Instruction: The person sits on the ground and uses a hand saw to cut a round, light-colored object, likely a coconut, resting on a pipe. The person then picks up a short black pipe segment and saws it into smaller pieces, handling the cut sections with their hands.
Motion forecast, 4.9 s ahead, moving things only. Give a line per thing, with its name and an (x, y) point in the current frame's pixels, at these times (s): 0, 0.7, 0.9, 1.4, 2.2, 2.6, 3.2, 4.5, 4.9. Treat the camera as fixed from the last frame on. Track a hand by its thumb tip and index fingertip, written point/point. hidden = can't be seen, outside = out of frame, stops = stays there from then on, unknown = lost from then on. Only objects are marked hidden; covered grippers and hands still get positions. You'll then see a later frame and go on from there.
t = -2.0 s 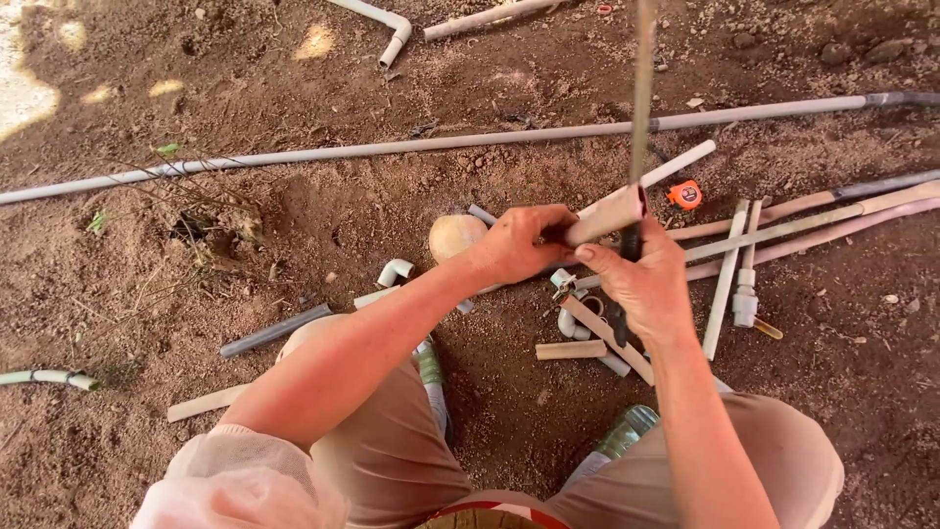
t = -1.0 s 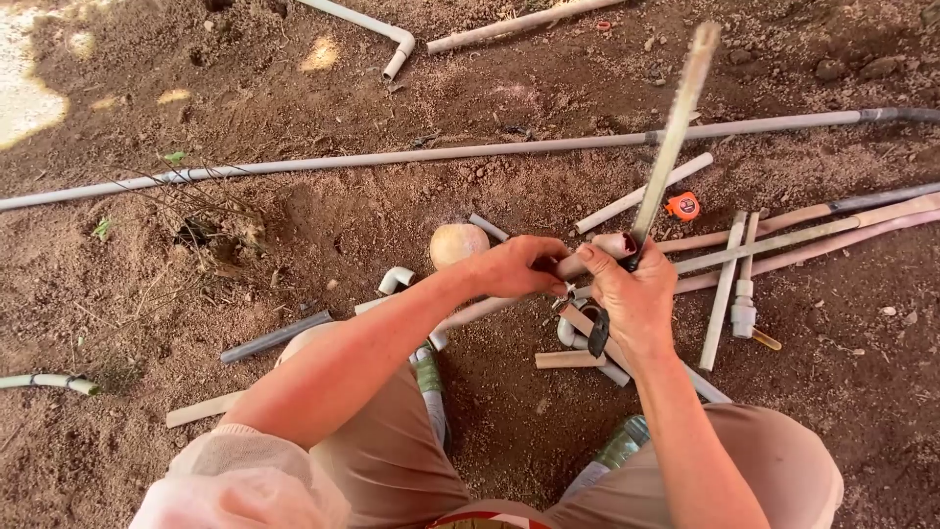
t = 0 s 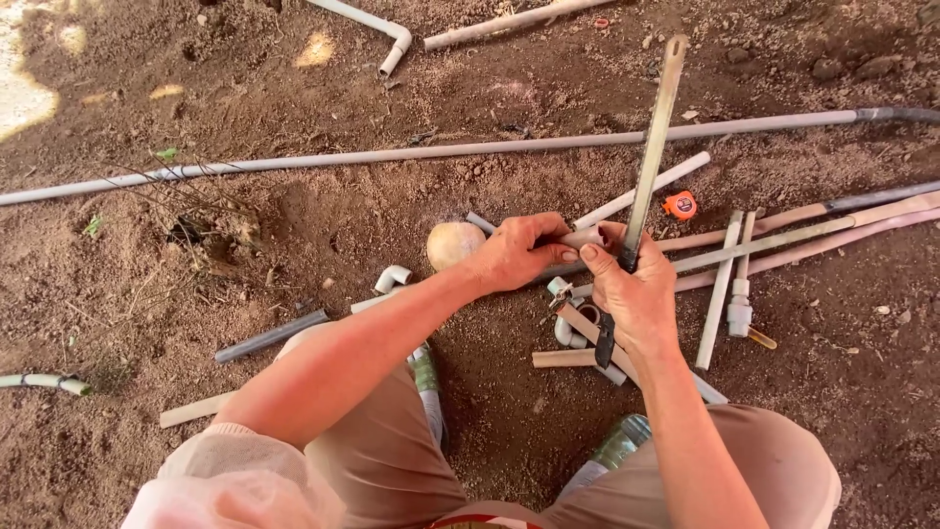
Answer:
pinkish PVC pipe with grey elbow: (517, 266) (462, 267) (460, 270) (511, 266) (408, 242) (326, 232) (322, 266) (395, 272) (392, 273)
hacksaw blade with black handle: (642, 201) (624, 214) (623, 207) (619, 208) (630, 228) (611, 276) (504, 296) (506, 268) (510, 268)
left hand: (576, 256)/(571, 246) (568, 256)/(579, 222) (580, 275)/(588, 241) (571, 255)/(567, 256) (537, 193)/(532, 198) (460, 213)/(462, 210) (432, 241)/(426, 228) (441, 251)/(444, 261) (441, 256)/(443, 261)
right hand: (585, 247)/(599, 238) (575, 249)/(585, 244) (571, 250)/(581, 247) (579, 245)/(581, 248) (611, 258)/(619, 245) (604, 311)/(600, 303) (520, 325)/(516, 317) (508, 287)/(512, 281) (517, 284)/(519, 283)

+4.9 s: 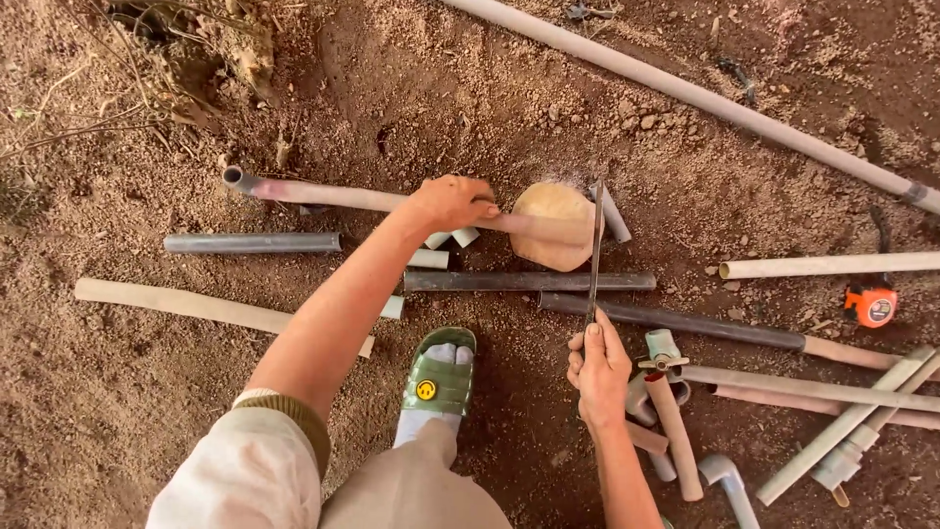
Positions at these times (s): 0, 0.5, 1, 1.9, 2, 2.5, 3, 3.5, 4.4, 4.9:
hacksaw blade with black handle: (593, 282) (595, 277) (577, 274) (562, 231) (560, 225) (561, 222) (558, 229) (563, 237) (564, 278) (565, 242)
left hand: (492, 210)/(490, 206) (566, 250)/(572, 232) (556, 238)/(559, 233) (544, 225)/(549, 219) (542, 224)/(546, 217) (539, 229)/(543, 217) (546, 227)/(545, 224) stops
right hand: (596, 327)/(595, 308) (599, 333)/(596, 313) (582, 328)/(577, 308) (566, 275)/(558, 259) (564, 267)/(559, 251) (564, 271)/(560, 247) (554, 279)/(556, 258) (564, 283)/(565, 263) (556, 334)/(574, 301) (557, 283)/(569, 251)

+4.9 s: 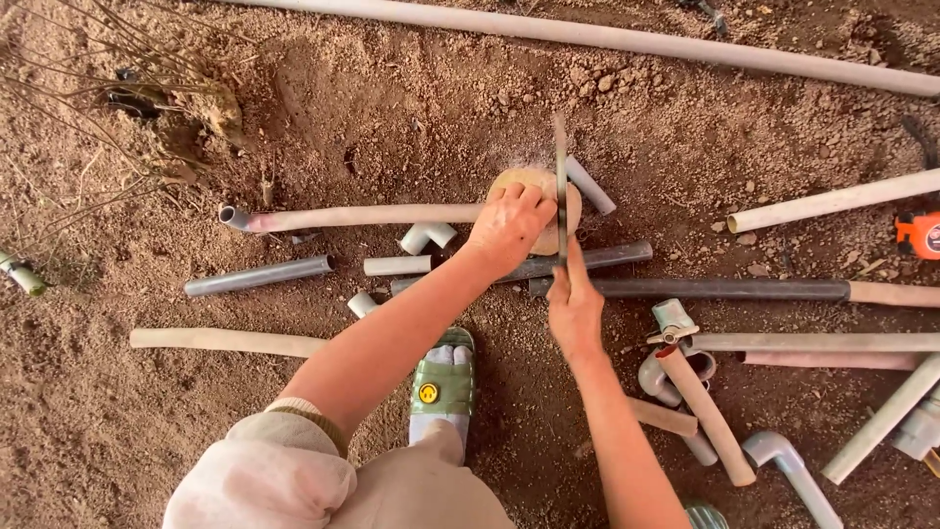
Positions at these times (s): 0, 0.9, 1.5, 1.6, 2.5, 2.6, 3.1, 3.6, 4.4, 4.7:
hacksaw blade with black handle: (562, 223) (580, 268) (561, 216) (558, 195) (563, 236) (558, 210) (557, 209) (561, 213) (566, 253) (562, 212)
right hand: (560, 269)/(569, 232) (572, 327)/(591, 288) (561, 277)/(574, 235) (559, 250)/(573, 209) (557, 294)/(575, 260) (555, 265)/(571, 224) (553, 257)/(571, 217) (555, 254)/(569, 212) (566, 314)/(580, 274) (562, 261)/(575, 222)

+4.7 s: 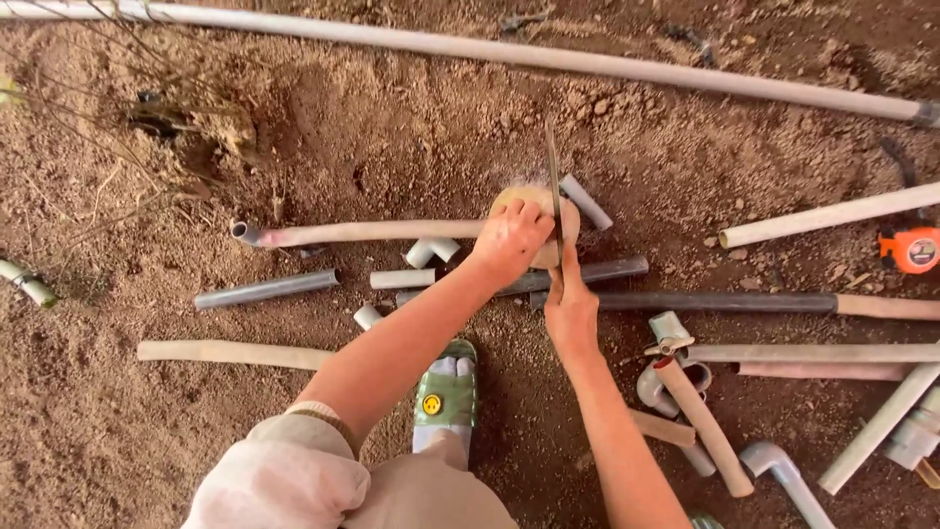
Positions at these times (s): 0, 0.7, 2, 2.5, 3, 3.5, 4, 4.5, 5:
hacksaw blade with black handle: (558, 228) (562, 255) (556, 256) (557, 264) (559, 266) (559, 255) stops
right hand: (559, 275)/(571, 237) (565, 309)/(573, 272) (556, 317)/(569, 281) (554, 321)/(568, 284) (557, 321)/(571, 280) (560, 313)/(572, 275) (556, 308)/(570, 272) stops

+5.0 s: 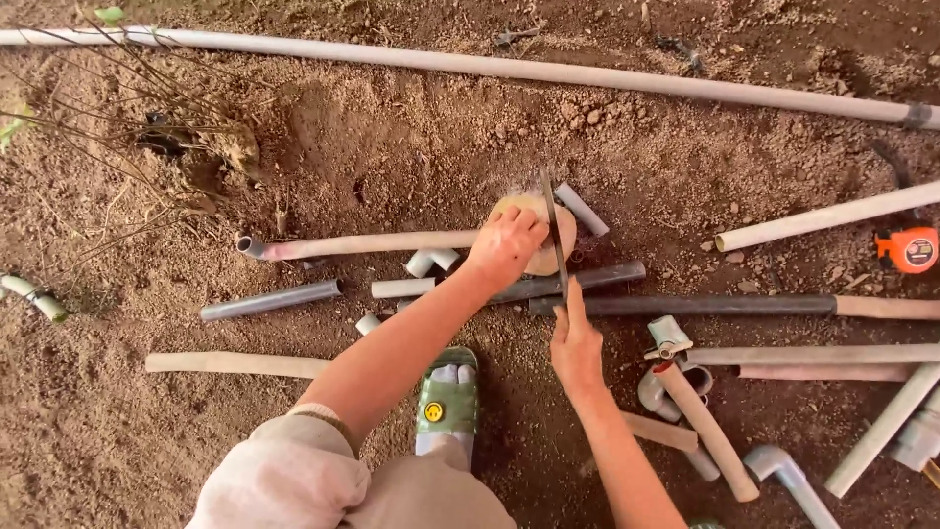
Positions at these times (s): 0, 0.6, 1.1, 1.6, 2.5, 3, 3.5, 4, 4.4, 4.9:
pinkish PVC pipe with grey elbow: (404, 241) (407, 238) (408, 241) (409, 242) (406, 242) (407, 240) (408, 242) (404, 249) (404, 243) (399, 261)
hacksaw blade with black handle: (561, 264) (558, 229) (561, 247) (562, 260) (570, 283) (569, 280) (562, 273) (563, 276) (559, 268) (642, 357)
right hand: (560, 315)/(572, 280) (559, 274)/(570, 231) (556, 291)/(570, 250) (559, 303)/(571, 268) (570, 339)/(584, 302) (566, 337)/(578, 301) (561, 323)/(572, 286) (562, 329)/(574, 292) (557, 312)/(566, 276) (620, 428)/(643, 391)

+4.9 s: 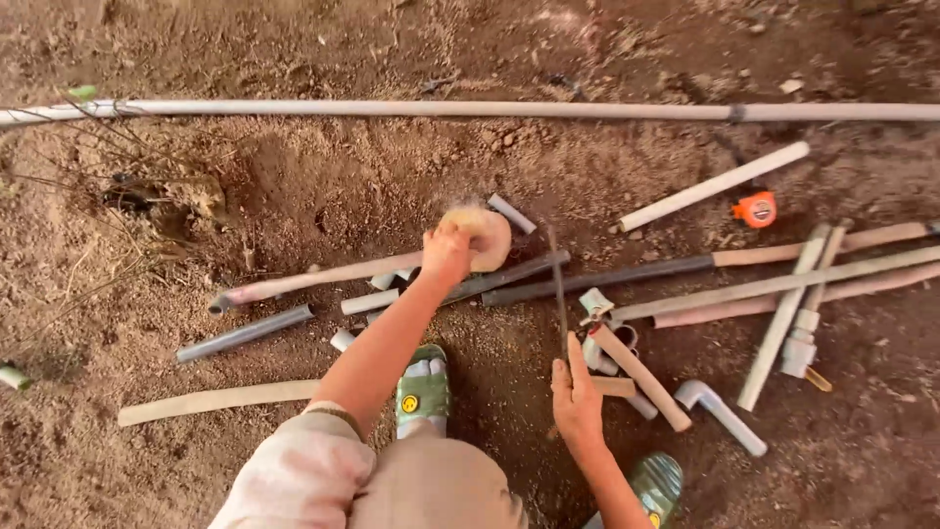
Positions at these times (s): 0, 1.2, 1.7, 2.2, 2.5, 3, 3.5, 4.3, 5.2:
pinkish PVC pipe with grey elbow: (352, 272) (433, 321) (429, 293) (430, 320) (427, 318) (417, 302) (428, 307) (416, 301) (405, 293)
hacksaw blade with black handle: (562, 309) (567, 377) (580, 403) (563, 342) (568, 355) (569, 363) (567, 337) (566, 362) (561, 376)
left hand: (472, 247)/(469, 241) (520, 289)/(521, 291) (524, 267)/(526, 270) (541, 311)/(535, 322) (540, 317)/(540, 326) (531, 289)/(539, 296) (534, 312)/(546, 316) (525, 290)/(532, 295) (512, 274)/(516, 274)
right hand: (557, 370)/(569, 337) (574, 450)/(582, 407) (586, 470)/(592, 421) (571, 406)/(574, 366) (572, 425)/(578, 384) (575, 433)/(582, 398) (579, 408)/(583, 371) (573, 433)/(578, 395) (576, 449)/(580, 407)

